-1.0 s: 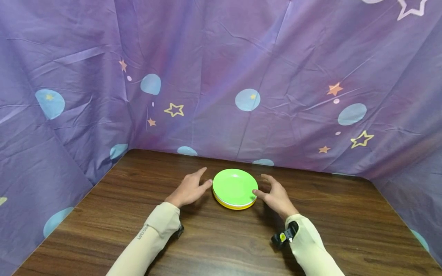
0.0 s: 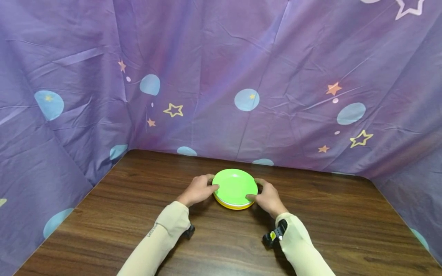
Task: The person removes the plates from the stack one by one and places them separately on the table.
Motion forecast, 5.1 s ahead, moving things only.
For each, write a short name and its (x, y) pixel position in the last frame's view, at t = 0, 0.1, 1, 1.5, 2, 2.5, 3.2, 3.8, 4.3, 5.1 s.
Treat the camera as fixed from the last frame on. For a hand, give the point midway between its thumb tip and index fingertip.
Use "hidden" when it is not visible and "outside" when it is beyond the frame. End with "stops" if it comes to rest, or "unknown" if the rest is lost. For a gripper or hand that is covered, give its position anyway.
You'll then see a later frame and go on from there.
green plate: (235, 186) (235, 186) (229, 187) (221, 186) (207, 181) (190, 175) (165, 171) (153, 172) (150, 170) (149, 170)
left hand: (224, 179) (224, 179) (223, 184) (214, 181) (201, 176) (185, 173) (160, 172) (148, 172) (145, 172) (139, 167)

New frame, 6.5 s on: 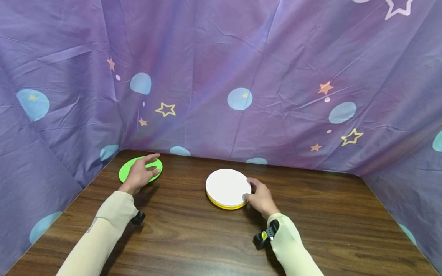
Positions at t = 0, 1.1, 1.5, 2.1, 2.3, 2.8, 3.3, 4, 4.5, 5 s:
white plate: (229, 187) (229, 187) (229, 187) (228, 187) (227, 187) (223, 187) (219, 188) (217, 188) (206, 184) (193, 174)
left hand: (168, 162) (207, 179) (212, 181) (213, 182) (213, 182) (213, 184) (213, 185) (212, 184) (202, 180) (189, 175)
right hand: (252, 187) (253, 187) (254, 187) (252, 188) (251, 189) (248, 189) (243, 190) (250, 188) stops

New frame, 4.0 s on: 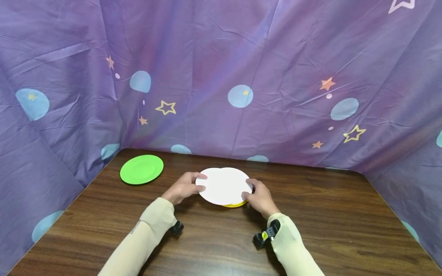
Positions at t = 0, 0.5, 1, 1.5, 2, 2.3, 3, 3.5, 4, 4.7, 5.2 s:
white plate: (218, 186) (207, 182) (194, 172) (186, 172) stops
left hand: (213, 182) (203, 179) (190, 173) (183, 174) (182, 175) (181, 174) (177, 174) (178, 171) (198, 174) (212, 182) (213, 184)

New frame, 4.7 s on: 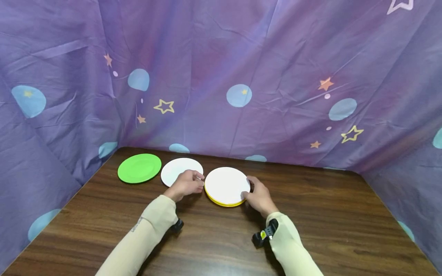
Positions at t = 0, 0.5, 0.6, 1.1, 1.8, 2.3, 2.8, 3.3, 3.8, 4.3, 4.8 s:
white plate: (227, 186) (227, 186) (227, 185) (228, 185) (230, 186) (232, 186) (234, 186) (237, 186) (248, 186) (258, 184) (268, 180)
right hand: (251, 185) (251, 185) (252, 185) (251, 185) (251, 185) (252, 185) (252, 185) (255, 184) (266, 184) (275, 184) (285, 180)

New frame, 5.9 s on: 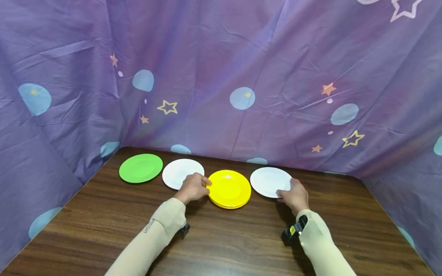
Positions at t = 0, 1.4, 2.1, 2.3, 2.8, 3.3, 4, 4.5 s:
yellow plate: (229, 188) (229, 188) (228, 188) (229, 188) (231, 188) (235, 190) (240, 192) (244, 192)
right hand: (290, 186) (274, 179) (258, 189) (258, 190) (257, 191) (256, 190) (256, 192) (260, 191)

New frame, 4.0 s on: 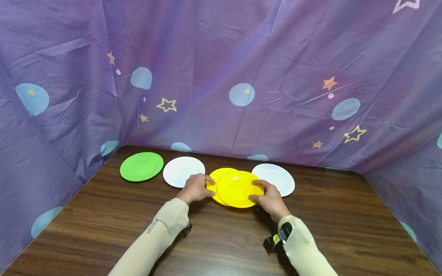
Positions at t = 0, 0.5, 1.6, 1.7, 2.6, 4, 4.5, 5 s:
yellow plate: (241, 189) (245, 189) (257, 186) (259, 186) (288, 186) (316, 188) (320, 190) (320, 191)
right hand: (256, 188) (261, 188) (273, 185) (275, 185) (304, 187) (331, 191) (334, 195) (334, 196)

